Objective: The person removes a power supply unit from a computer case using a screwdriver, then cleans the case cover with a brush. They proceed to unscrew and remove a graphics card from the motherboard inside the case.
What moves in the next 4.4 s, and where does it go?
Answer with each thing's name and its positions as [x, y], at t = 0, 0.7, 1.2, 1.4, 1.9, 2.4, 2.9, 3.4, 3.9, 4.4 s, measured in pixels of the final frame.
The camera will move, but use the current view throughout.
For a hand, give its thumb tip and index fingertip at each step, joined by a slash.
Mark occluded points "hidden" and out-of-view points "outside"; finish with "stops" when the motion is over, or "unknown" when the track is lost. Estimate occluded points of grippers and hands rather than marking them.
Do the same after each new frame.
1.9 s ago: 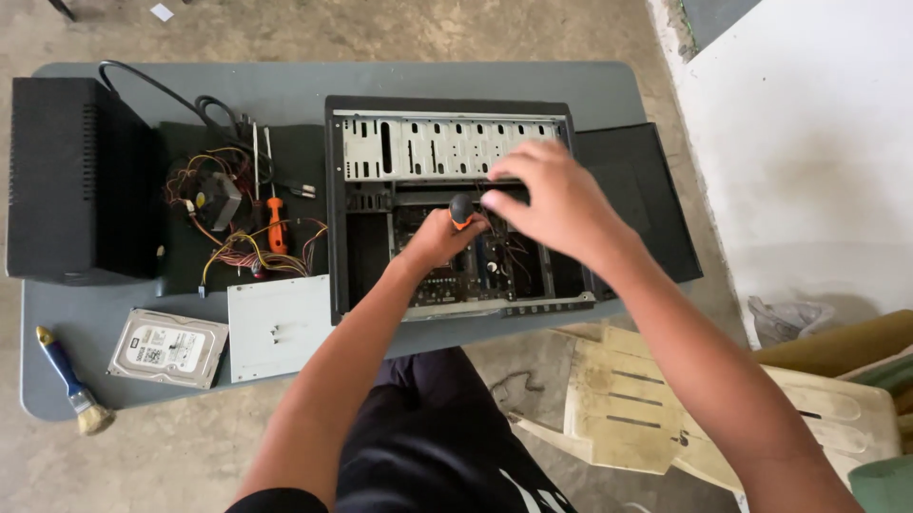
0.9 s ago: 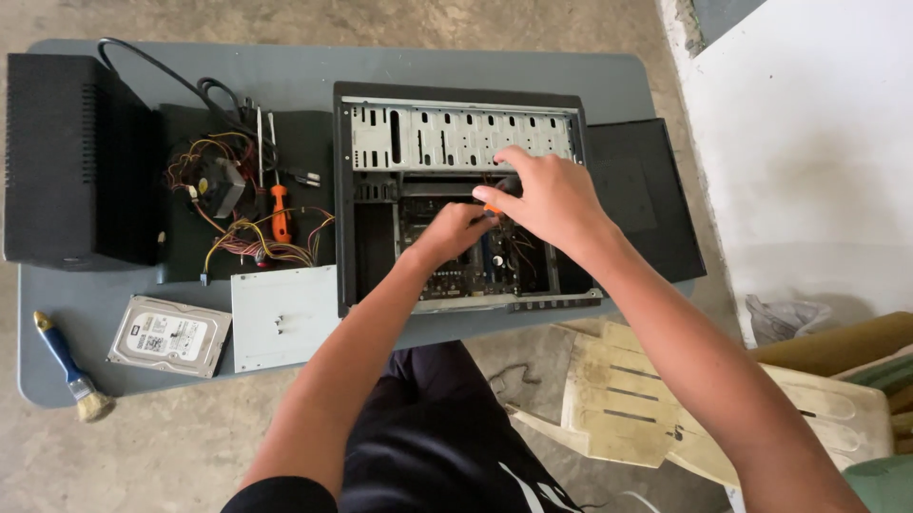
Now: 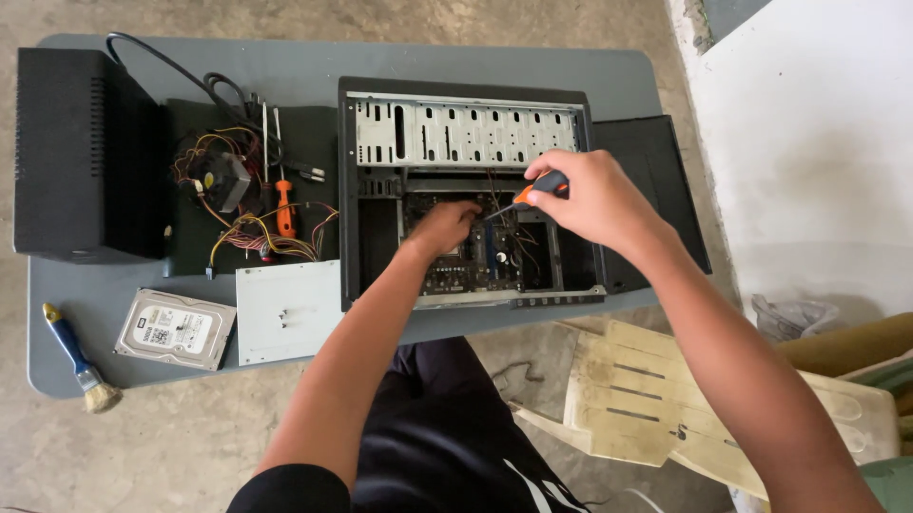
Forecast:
black and orange screwdriver: [529, 195] [569, 240] [548, 245] [539, 243] [526, 245] [518, 242] [510, 217] [523, 230] [515, 227] [510, 217]
left hand: [469, 218]/[482, 213] [480, 222]/[485, 227] [471, 220]/[472, 225] [473, 220]/[478, 225] [476, 218]/[480, 223] [474, 222]/[476, 225] [462, 191]/[468, 195] [465, 209]/[462, 213] [493, 253]/[494, 246] [497, 244]/[497, 241]
right hand: [538, 210]/[531, 189] [575, 247]/[578, 229] [554, 246]/[556, 234] [543, 244]/[544, 232] [527, 249]/[527, 236] [518, 244]/[519, 231] [495, 206]/[519, 207] [513, 239]/[530, 249] [509, 235]/[519, 235] [505, 209]/[525, 214]

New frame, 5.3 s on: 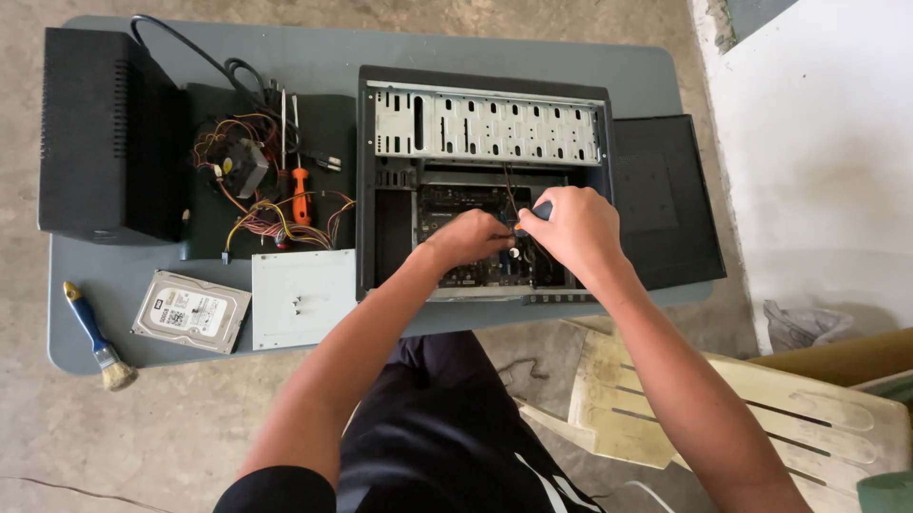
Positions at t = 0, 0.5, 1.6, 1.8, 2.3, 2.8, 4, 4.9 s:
right hand: [524, 206]/[539, 217] [530, 207]/[546, 219] [533, 244]/[533, 236] [529, 233]/[545, 231] [520, 223]/[529, 197] [553, 216]/[541, 217] [545, 219]/[548, 223] [526, 216]/[543, 187]

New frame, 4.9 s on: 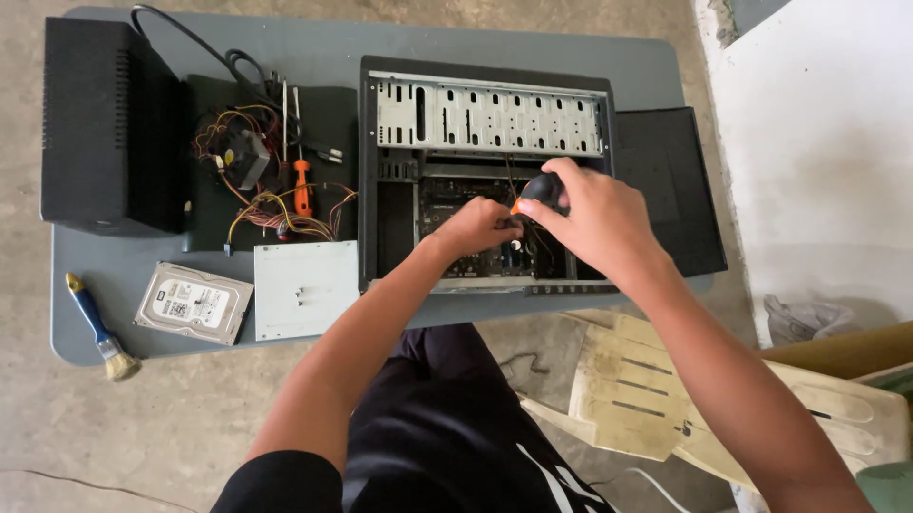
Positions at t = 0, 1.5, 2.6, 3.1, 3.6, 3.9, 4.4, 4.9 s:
black and orange screwdriver: [526, 202] [536, 202] [559, 181] [604, 180] [746, 246] [587, 280] [526, 332] [531, 331]
small black plastic bracket: hidden hidden hidden hidden [515, 249] [517, 307] [479, 353] [445, 315]
left hand: [522, 240]/[500, 234] [499, 228]/[506, 219] [476, 189]/[471, 208] [459, 233]/[446, 221] [519, 220]/[517, 229] [523, 280]/[533, 279] [484, 327]/[490, 331] [459, 293]/[463, 309]
right hand: [527, 204]/[544, 174] [549, 206]/[548, 159] [591, 178]/[607, 146] [646, 168]/[659, 147] [722, 194]/[728, 189] [548, 282]/[538, 266] [483, 335]/[480, 321] [483, 319]/[483, 308]

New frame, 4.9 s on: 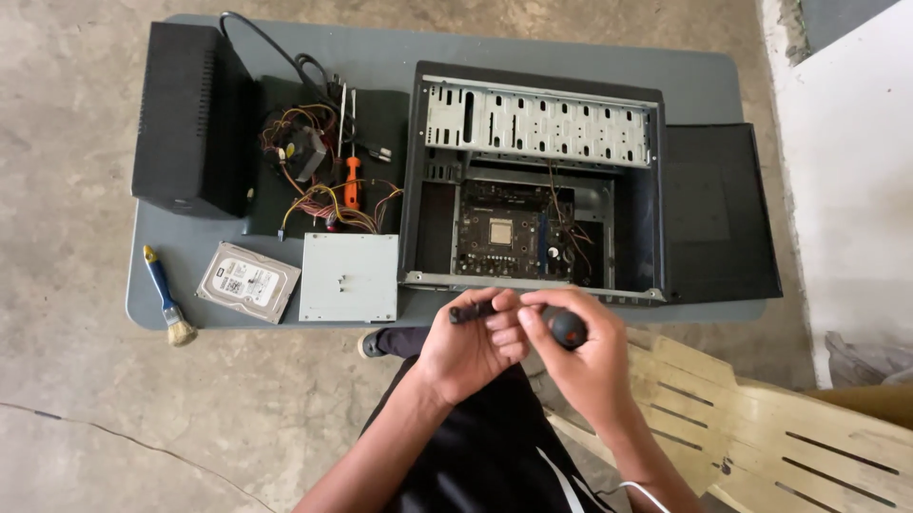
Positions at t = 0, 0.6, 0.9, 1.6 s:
black and orange screwdriver: [564, 328] [543, 339] [543, 338] [567, 343]
left hand: [494, 289]/[498, 305] [486, 289]/[483, 308] [488, 289]/[492, 310] [464, 279]/[502, 271]
right hand: [517, 312]/[518, 302] [506, 327]/[512, 314] [518, 320]/[521, 312] [518, 341]/[521, 334]

